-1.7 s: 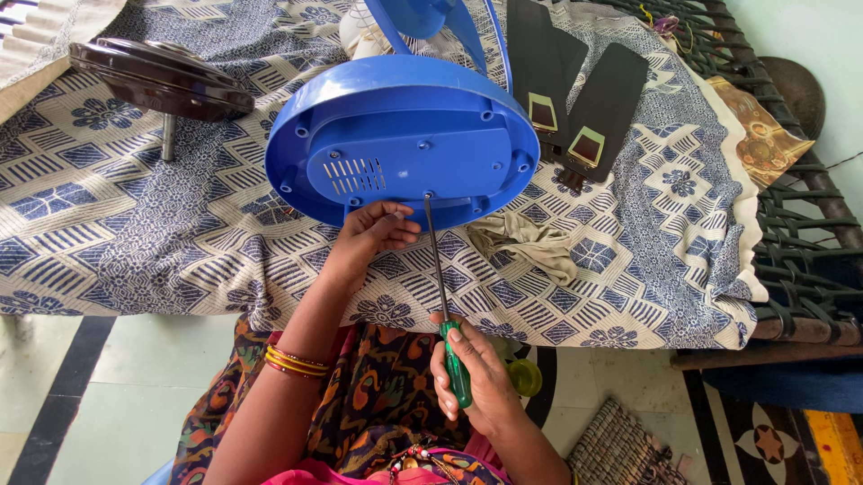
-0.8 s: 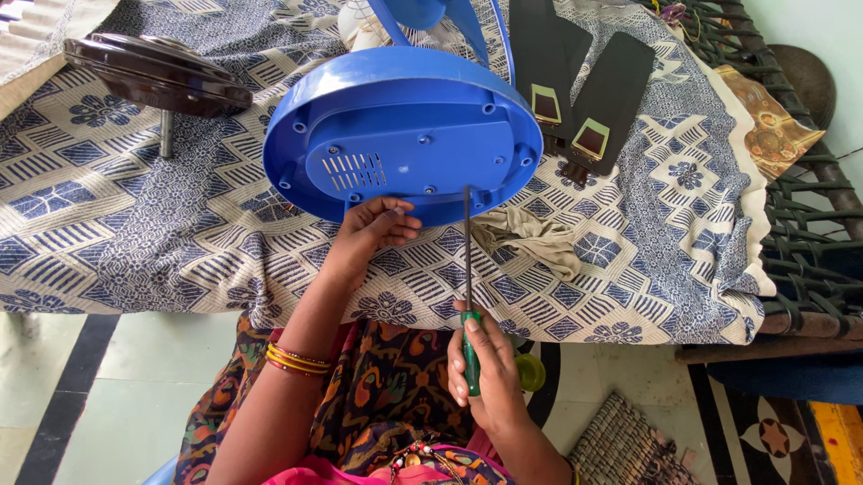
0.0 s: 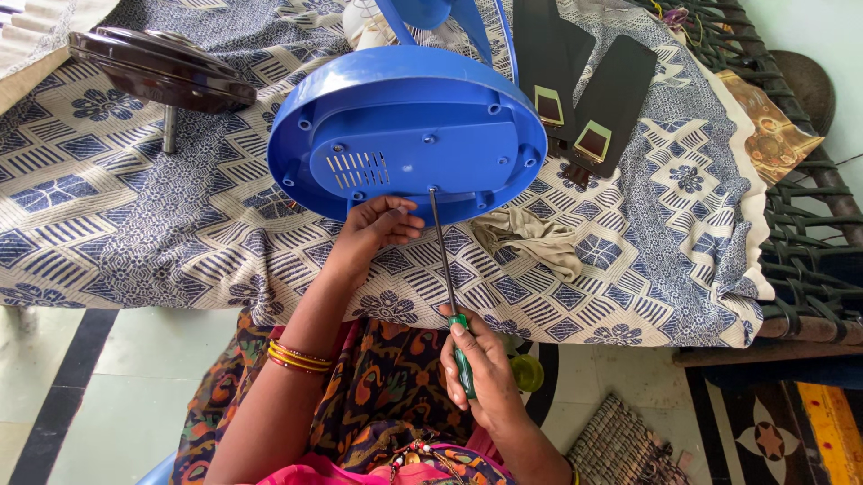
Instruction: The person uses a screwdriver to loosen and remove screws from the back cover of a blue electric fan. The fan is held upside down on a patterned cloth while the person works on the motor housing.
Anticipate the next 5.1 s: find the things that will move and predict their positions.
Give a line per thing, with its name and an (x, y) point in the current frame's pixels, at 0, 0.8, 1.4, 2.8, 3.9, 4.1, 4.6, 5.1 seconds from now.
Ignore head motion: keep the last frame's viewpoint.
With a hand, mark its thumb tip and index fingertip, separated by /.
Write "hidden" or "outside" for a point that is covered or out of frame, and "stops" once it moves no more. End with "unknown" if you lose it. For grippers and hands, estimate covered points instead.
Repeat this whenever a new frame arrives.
green-handled screwdriver: (454, 304) (457, 308) (454, 306) (454, 307) (458, 306) (461, 304) (462, 302) (514, 297)
right hand: (457, 326)/(440, 308) (460, 332)/(445, 312) (458, 327)/(442, 310) (460, 328)/(441, 310) (469, 327)/(449, 310) (480, 327)/(462, 310) (467, 335)/(469, 306) (513, 330)/(517, 301)

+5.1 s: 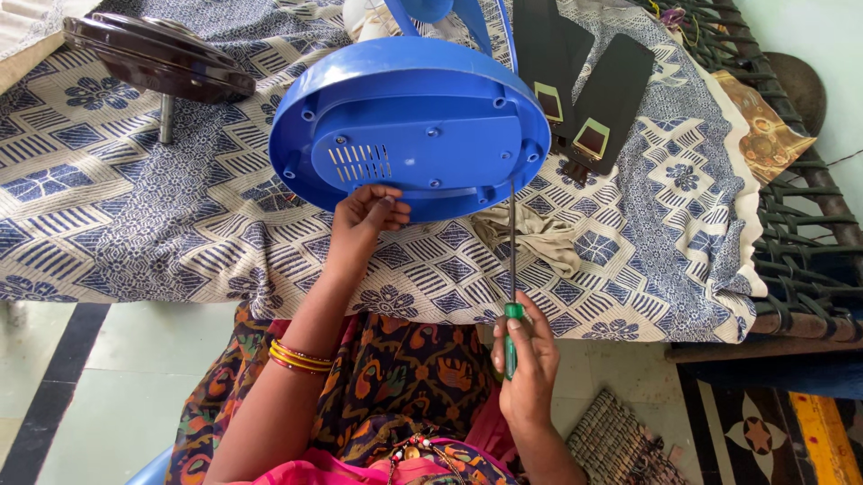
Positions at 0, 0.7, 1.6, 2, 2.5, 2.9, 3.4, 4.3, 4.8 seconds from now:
green-handled screwdriver: (514, 290) (532, 263) (513, 278) (489, 283) (471, 296) (492, 292) (463, 291) (465, 261) (411, 262)
left hand: (388, 197)/(400, 194) (412, 250)/(419, 238) (425, 235)/(411, 226) (281, 201)/(293, 201) (205, 108)/(236, 131) (291, 151)/(303, 161) (283, 144)/(299, 162) (283, 147)/(296, 164) (297, 158)/(308, 158)
right hand: (513, 323)/(516, 294) (531, 299)/(536, 273) (515, 315)/(519, 289) (495, 321)/(495, 294) (480, 331)/(478, 304) (486, 324)/(491, 293) (469, 321)/(468, 289) (466, 302)/(469, 265) (418, 300)/(416, 267)

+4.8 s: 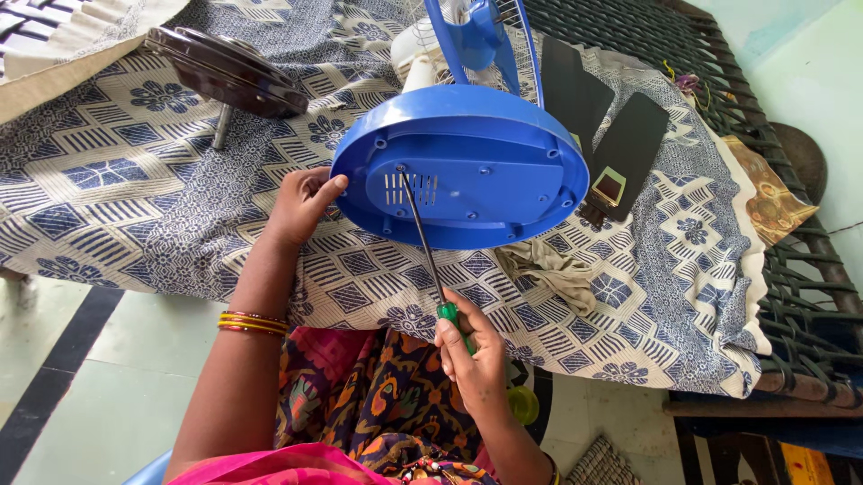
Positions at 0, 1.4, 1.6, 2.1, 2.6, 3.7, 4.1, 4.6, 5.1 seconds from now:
blue electric table fan: (462, 143) (473, 136) (472, 130) (469, 137) (484, 132) (497, 143) stops
green-handled screwdriver: (440, 287) (448, 280) (449, 280) (438, 286) (483, 267) (512, 306) (533, 301) (657, 310) (638, 294)
left hand: (343, 180)/(350, 181) (368, 197)/(366, 193) (366, 197)/(367, 189) (366, 200)/(367, 193) (381, 209)/(384, 191) (326, 172)/(340, 169) (356, 184)/(363, 191) (346, 191)/(357, 197) (345, 194)/(355, 201)
right hand: (443, 324)/(443, 292) (461, 305)/(446, 277) (461, 304)/(448, 274) (447, 311)/(442, 274) (491, 303)/(490, 269) (494, 335)/(485, 315) (526, 297)/(529, 287) (653, 320)/(661, 298) (536, 267)/(541, 261)

